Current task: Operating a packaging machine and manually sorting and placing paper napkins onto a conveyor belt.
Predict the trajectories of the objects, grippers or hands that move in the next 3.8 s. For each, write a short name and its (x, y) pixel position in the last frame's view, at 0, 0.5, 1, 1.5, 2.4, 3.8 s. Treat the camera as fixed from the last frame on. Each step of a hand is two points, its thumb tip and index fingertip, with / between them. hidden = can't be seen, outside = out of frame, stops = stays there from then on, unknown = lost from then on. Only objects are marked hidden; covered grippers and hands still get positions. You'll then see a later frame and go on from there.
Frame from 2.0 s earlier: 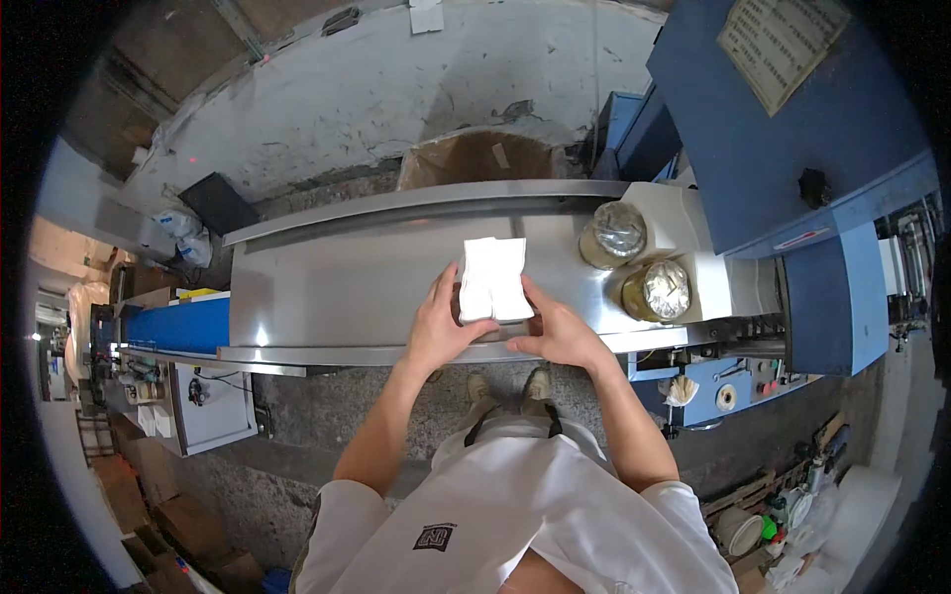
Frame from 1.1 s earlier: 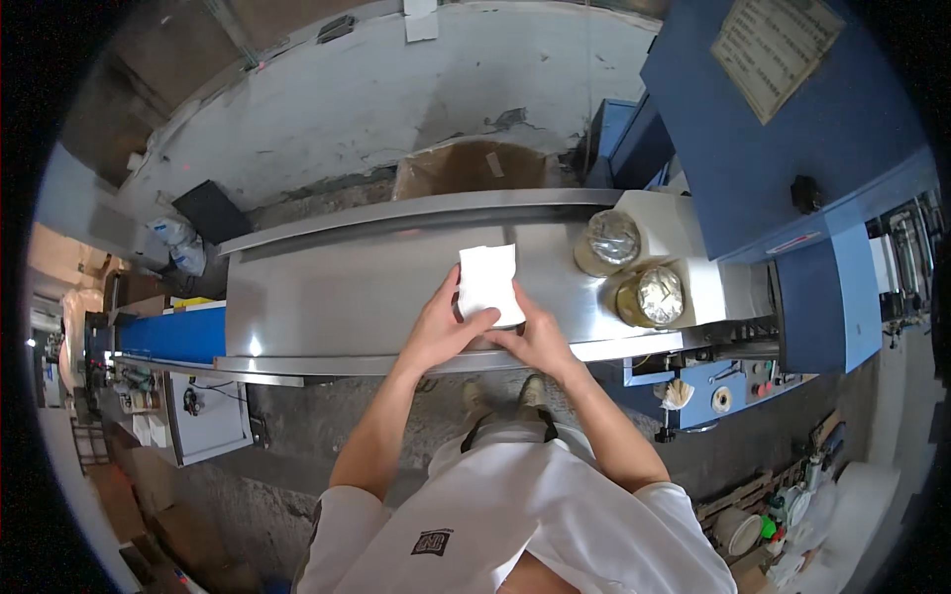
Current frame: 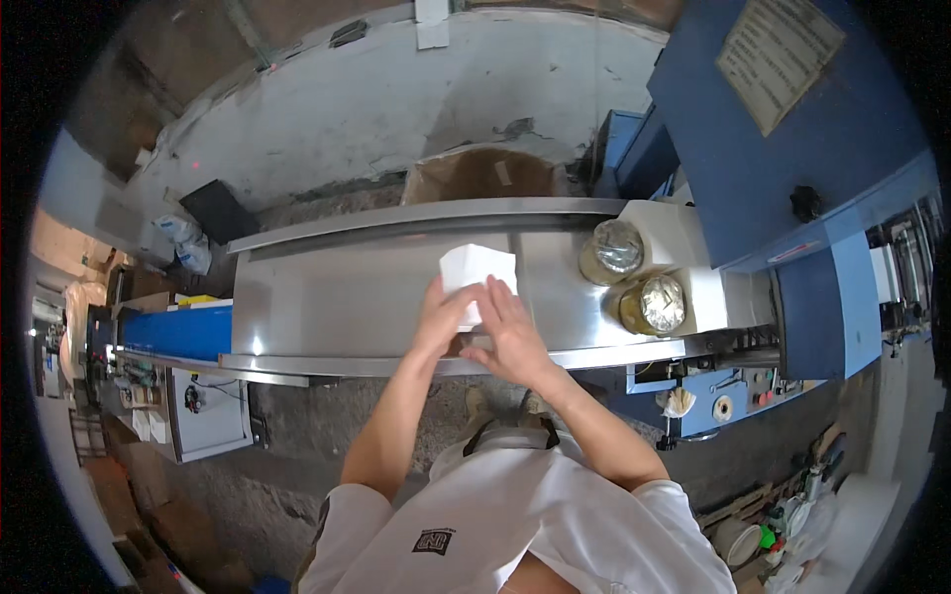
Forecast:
white napkin stack: (477, 276) (367, 291) stops
white napkin stack: hidden hidden hidden (642, 250) (496, 254) (505, 266)
jar with dull foil top: (612, 251) (628, 244) (607, 292) (621, 315) (637, 254) (633, 242)
left hand: (475, 288)/(465, 277) (334, 274)/(312, 258) (642, 214)/(601, 206) (657, 219)/(637, 205) (491, 224)/(481, 204) (502, 278)/(491, 252)
right hand: (474, 348)/(486, 290) (584, 259)/(598, 219) (562, 314)/(581, 269) (570, 317)/(594, 278) (628, 239)/(640, 212) (550, 267)/(536, 256)

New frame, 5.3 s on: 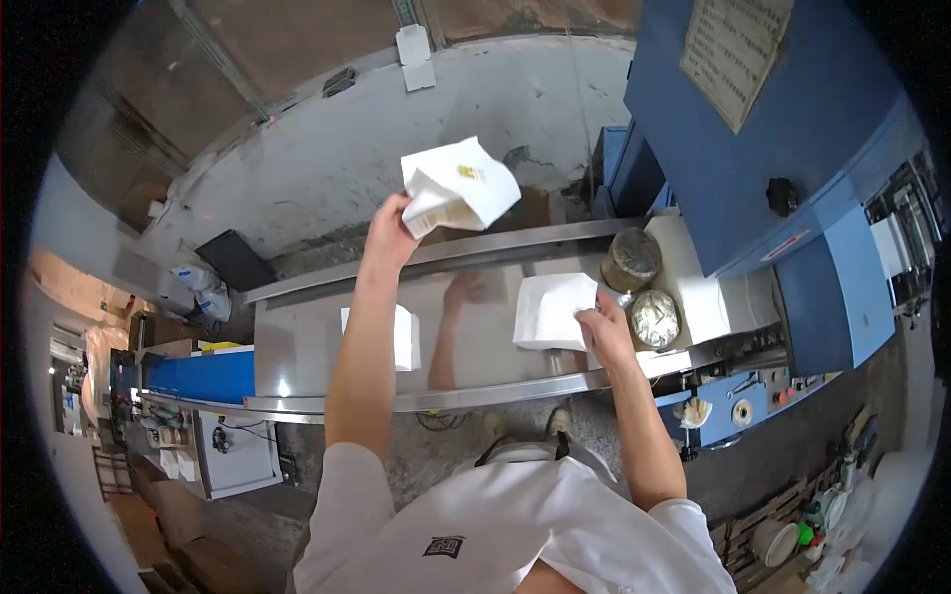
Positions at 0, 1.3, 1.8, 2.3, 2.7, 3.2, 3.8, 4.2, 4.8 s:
white napkin stack: (554, 312) (527, 362) (458, 358) (373, 367) (363, 316) (358, 321) (361, 302) (363, 319) (370, 330)
left hand: (413, 201)/(428, 192) (522, 347)/(558, 363) (441, 366)/(443, 347) (334, 333)/(387, 343) (332, 320)/(354, 304) (337, 314)/(355, 306) (343, 298)/(361, 290) (344, 317)/(356, 305) (351, 333)/(356, 318)
right hand: (584, 315)/(579, 290) (547, 347)/(540, 328) (469, 345)/(469, 326) (413, 384)/(372, 369) (412, 292)/(412, 296) (368, 305)/(382, 290) (362, 303)/(382, 283) (376, 318)/(395, 297) (382, 334)/(414, 305)

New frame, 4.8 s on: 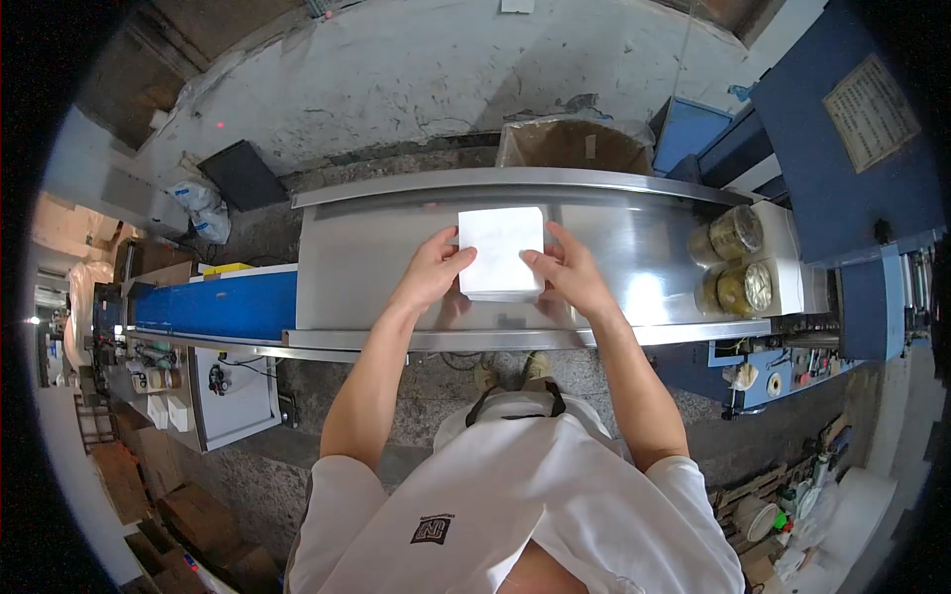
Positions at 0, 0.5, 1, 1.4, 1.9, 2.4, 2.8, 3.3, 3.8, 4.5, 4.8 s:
white napkin stack: (499, 296) (500, 260) (498, 255) (496, 250) (562, 247) (584, 244) (574, 249) (572, 251) (555, 236) (600, 274) (593, 291)
left hand: (478, 250)/(474, 233) (484, 294)/(474, 256) (473, 290)/(481, 280) (487, 246)/(487, 262) (537, 245)/(533, 256) (579, 241)/(560, 232) (576, 219)/(539, 210) (567, 220)/(512, 210) (560, 226)/(558, 220) (545, 250)/(572, 254) (574, 281)/(566, 267)
right hand: (532, 255)/(555, 228) (543, 259)/(559, 237) (526, 277)/(542, 259) (503, 271)/(519, 229) (601, 260)/(595, 234) (629, 226)/(604, 216) (609, 210)/(592, 208) (589, 200)/(601, 199) (576, 213)/(577, 207) (629, 252)/(620, 242) (615, 268)/(624, 246)

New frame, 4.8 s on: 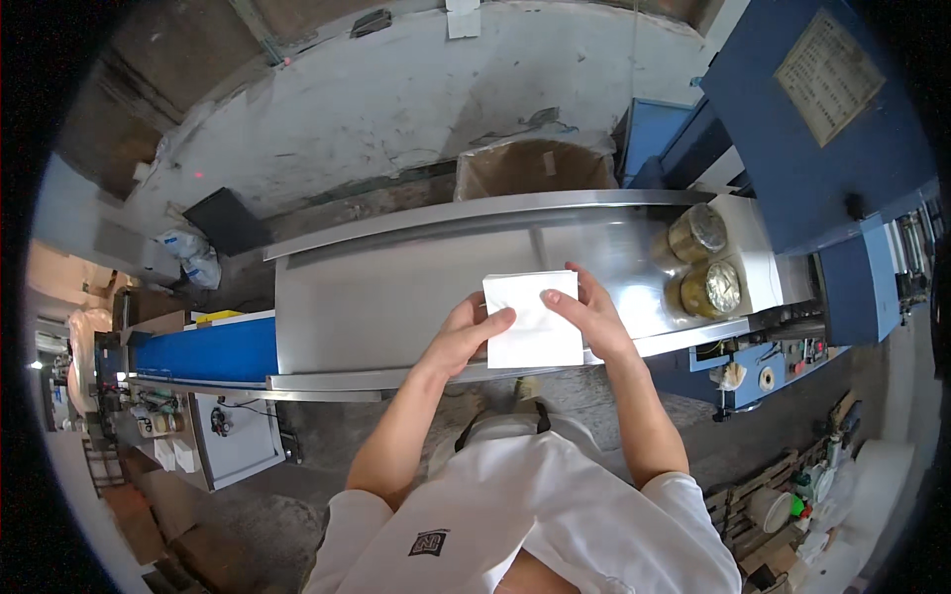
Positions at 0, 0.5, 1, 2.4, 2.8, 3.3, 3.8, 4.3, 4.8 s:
white napkin stack: (532, 319) (474, 325) (388, 390) (235, 493) (206, 488) (188, 482) (182, 488) (178, 487) (204, 504)
thin bunch of white napkins: hidden hidden hidden hidden hidden (173, 461) (172, 464) (152, 457) (185, 459)
left hand: (514, 312)/(513, 296) (437, 329)/(449, 318) (360, 394)/(376, 369) (235, 513)/(246, 481) (205, 503)/(215, 476) (184, 499)/(190, 473) (176, 498)/(183, 479) (176, 500)/(181, 483) (201, 515)/(210, 507)
right hand: (554, 293)/(573, 267) (523, 285)/(505, 275) (416, 362)/(416, 339) (220, 479)/(207, 467) (191, 477)/(184, 468) (160, 453)/(162, 447) (162, 459)/(163, 455) (146, 454)/(147, 449) (181, 448)/(179, 456)

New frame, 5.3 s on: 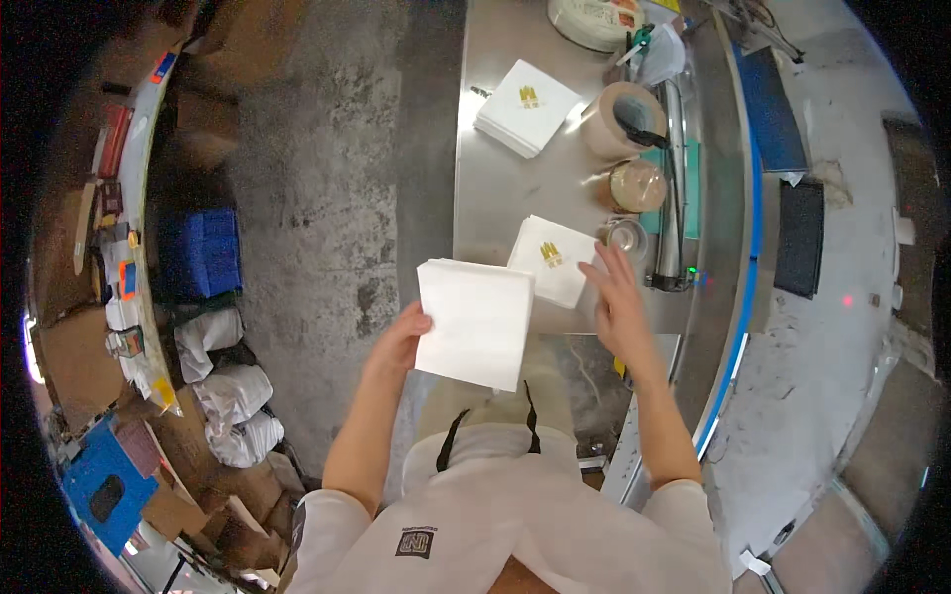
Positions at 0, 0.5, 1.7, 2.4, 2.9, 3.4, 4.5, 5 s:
white napkin stack: (474, 324) (587, 335) (694, 330) (763, 271) (757, 86) (718, 60) (735, 59) (748, 59)
left hand: (430, 321)/(452, 293) (580, 339)/(573, 286) (674, 360)/(659, 265) (726, 268)/(709, 206) (564, 330)/(543, 307) (587, 337)/(555, 319) (581, 333)/(553, 316) (581, 343)/(554, 323)
right hand: (598, 298)/(586, 269) (628, 342)/(639, 294) (725, 361)/(714, 322) (800, 306)/(786, 272) (779, 105)/(769, 109) (739, 76)/(736, 85) (751, 77)/(761, 77) (741, 79)/(748, 63)

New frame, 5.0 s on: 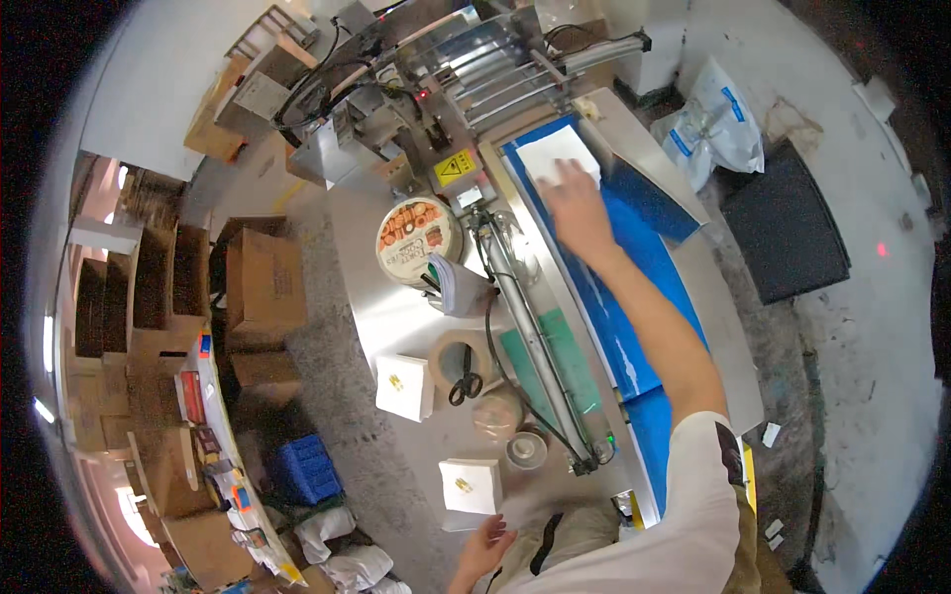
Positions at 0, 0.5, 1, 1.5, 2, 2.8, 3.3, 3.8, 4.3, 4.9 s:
left hand: (517, 534)/(505, 519) (513, 539)/(501, 522) (515, 536)/(504, 519) (526, 556)/(528, 551) outside outside outside unknown
right hand: (564, 200)/(555, 174) (550, 190)/(552, 164) (573, 223)/(596, 191) (728, 501)/(738, 483) outside outside outside outside unknown

